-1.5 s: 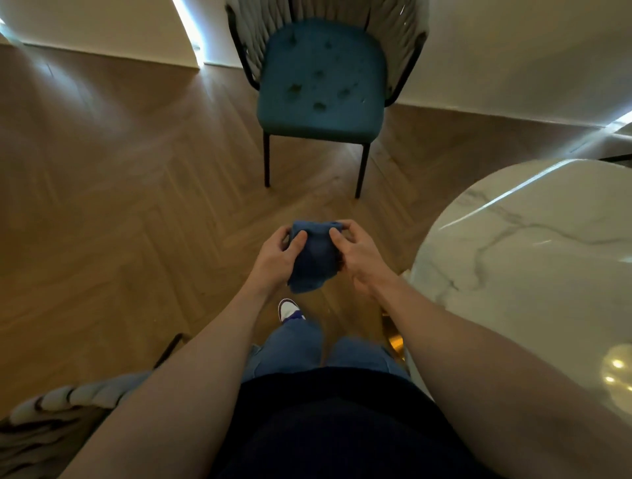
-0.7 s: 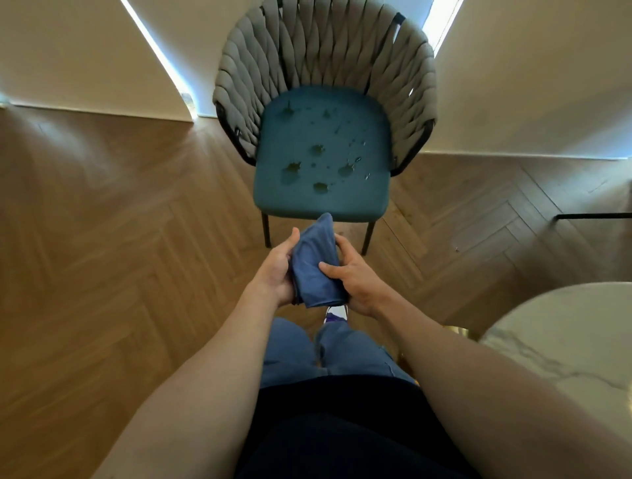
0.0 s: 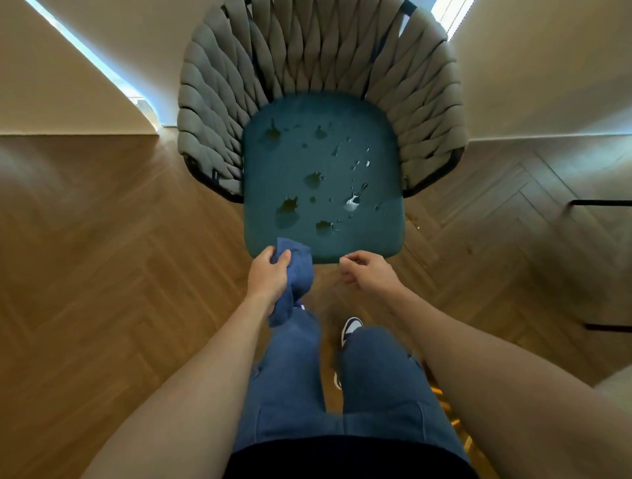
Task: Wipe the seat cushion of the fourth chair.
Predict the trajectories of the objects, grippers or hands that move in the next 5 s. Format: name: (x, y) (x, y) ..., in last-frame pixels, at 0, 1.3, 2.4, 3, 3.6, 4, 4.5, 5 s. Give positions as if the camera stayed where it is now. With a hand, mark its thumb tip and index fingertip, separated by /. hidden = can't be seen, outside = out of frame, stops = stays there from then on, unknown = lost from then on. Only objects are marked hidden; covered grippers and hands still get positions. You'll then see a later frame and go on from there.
blue cloth rag: (293, 276) (322, 232) (315, 241) (261, 238) (307, 211) (365, 231) (353, 221) (270, 219)
left hand: (286, 251)/(288, 258) (329, 232)/(327, 223) (300, 230)/(304, 220) (250, 227)/(249, 215) (313, 208)/(311, 199) (394, 211)/(392, 205) (371, 205)/(373, 196) (263, 208)/(263, 194)
right hand: (340, 258)/(339, 263) (398, 206)/(400, 213) (365, 216)/(396, 198) (364, 226)/(398, 198) (389, 183)/(399, 194) (401, 178)/(397, 199) (394, 185)/(402, 196) (365, 204)/(395, 172)

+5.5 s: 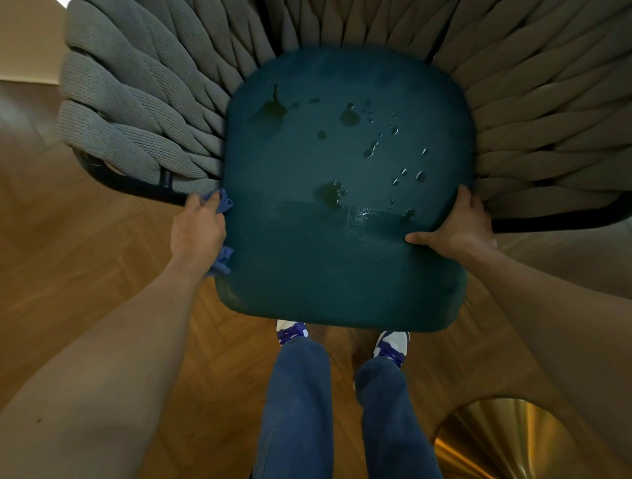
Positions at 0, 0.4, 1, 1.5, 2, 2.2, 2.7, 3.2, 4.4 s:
blue cloth rag: (223, 237) (257, 220) (409, 253) (414, 257) (270, 225) (230, 217) (325, 168) (419, 220) (267, 142)
left hand: (213, 211)/(210, 193) (275, 209)/(264, 193) (462, 221)/(461, 209) (418, 210)/(425, 193) (265, 195)/(269, 175) (218, 184)/(219, 168) (346, 170)/(342, 151) (467, 190)/(463, 185) (272, 145)/(268, 130)
right hand: (405, 240)/(463, 187) (460, 171)/(460, 188) (498, 152)/(457, 182) (447, 185)/(462, 191) (414, 208)/(466, 155) (413, 210)/(466, 155) (468, 123)/(461, 154) (471, 126)/(457, 152) (419, 141)/(458, 127)

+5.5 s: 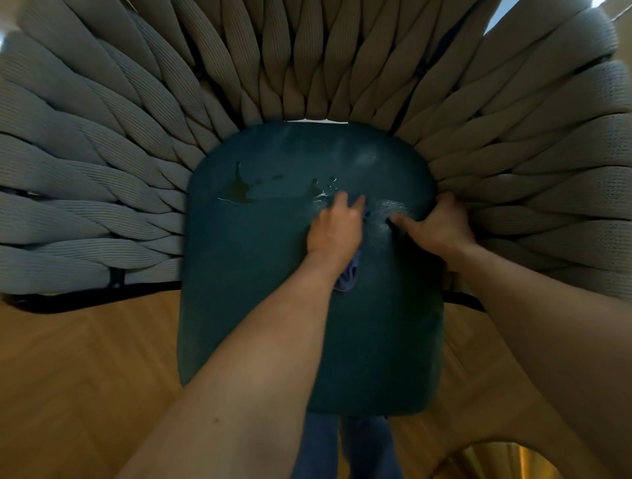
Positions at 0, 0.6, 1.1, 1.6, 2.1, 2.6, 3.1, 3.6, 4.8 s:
blue cloth rag: (350, 269) (203, 232) (279, 196) (391, 240) (321, 235) (208, 216) (291, 147) (365, 201) (462, 331)
left hand: (351, 215)/(362, 192) (187, 204)/(186, 188) (299, 196)/(296, 183) (442, 203)/(433, 187) (322, 182)/(329, 170) (200, 175)/(203, 158) (304, 148)/(305, 145) (421, 160)/(420, 161) (465, 317)/(476, 299)
right hand: (389, 218)/(432, 203) (383, 228)/(424, 188) (416, 162)/(420, 180) (439, 143)/(425, 161) (372, 191)/(413, 161) (366, 202)/(412, 162) (434, 116)/(422, 151) (441, 132)/(423, 146) (473, 319)/(493, 281)

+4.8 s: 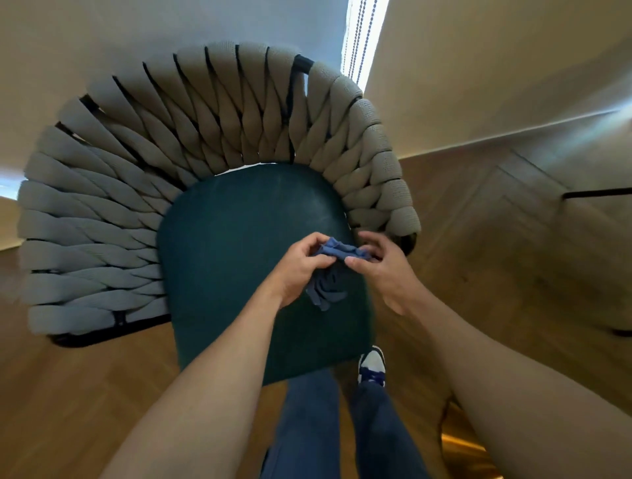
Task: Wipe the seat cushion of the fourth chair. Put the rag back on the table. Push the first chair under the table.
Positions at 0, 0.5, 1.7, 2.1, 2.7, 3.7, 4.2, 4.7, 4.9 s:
blue cloth rag: (332, 269) (372, 329) outside outside outside outside outside outside hidden
left hand: (334, 261)/(338, 249) (381, 331)/(391, 315) outside outside outside outside outside outside outside/(140, 445)
right hand: (344, 262)/(356, 236) (402, 332)/(408, 313) outside outside outside outside outside outside outside

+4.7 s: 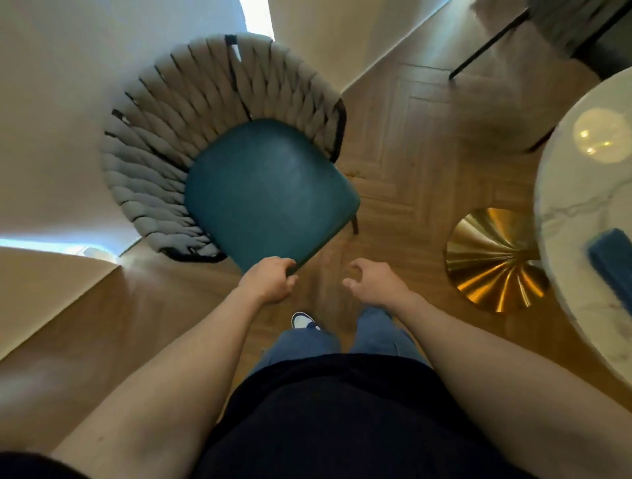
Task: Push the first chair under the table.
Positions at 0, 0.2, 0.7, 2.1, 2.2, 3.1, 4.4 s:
teal chair with woven gray back: (259, 183) (259, 183) (259, 183) (280, 184) (290, 182) (315, 190) (317, 198)
left hand: (295, 275)/(293, 262) (254, 278)/(250, 264) (186, 248)/(186, 240) (166, 220)/(167, 220) (187, 232)/(186, 231) (177, 170)/(196, 177) (207, 106)/(217, 122)
right hand: (344, 279)/(354, 264) (302, 278)/(311, 264) (239, 243)/(249, 230) (209, 259)/(216, 243) (236, 263)/(238, 250) (181, 226)/(200, 215) (189, 197)/(205, 190)

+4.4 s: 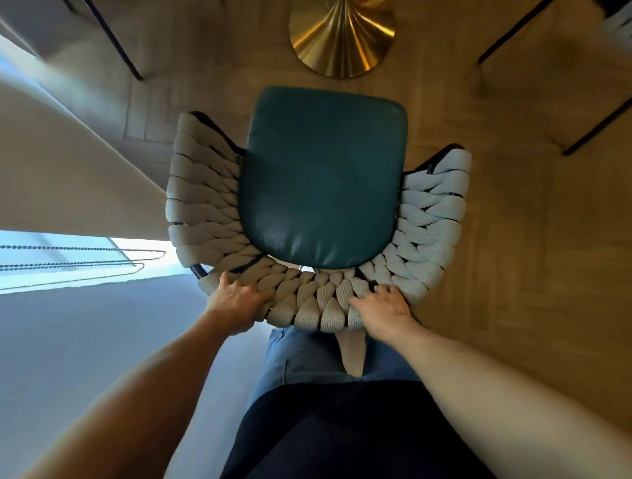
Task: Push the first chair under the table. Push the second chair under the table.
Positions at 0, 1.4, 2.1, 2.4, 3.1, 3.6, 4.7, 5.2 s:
teal chair with woven gray back: (321, 193) (327, 118) (329, 110) (309, 89) stops
teal chair with woven gray back: (607, 49) (607, 49) (607, 49) (607, 49) (607, 49) (607, 49) outside outside
left hand: (252, 309)/(268, 296) (275, 201)/(288, 188) (297, 188)/(304, 171) (355, 192)/(356, 193) (536, 186)/(526, 192) outside outside outside
right hand: (373, 313)/(355, 301) (386, 189)/(374, 182) (390, 194)/(377, 171) (424, 206)/(414, 197) (581, 238)/(577, 236) outside outside outside

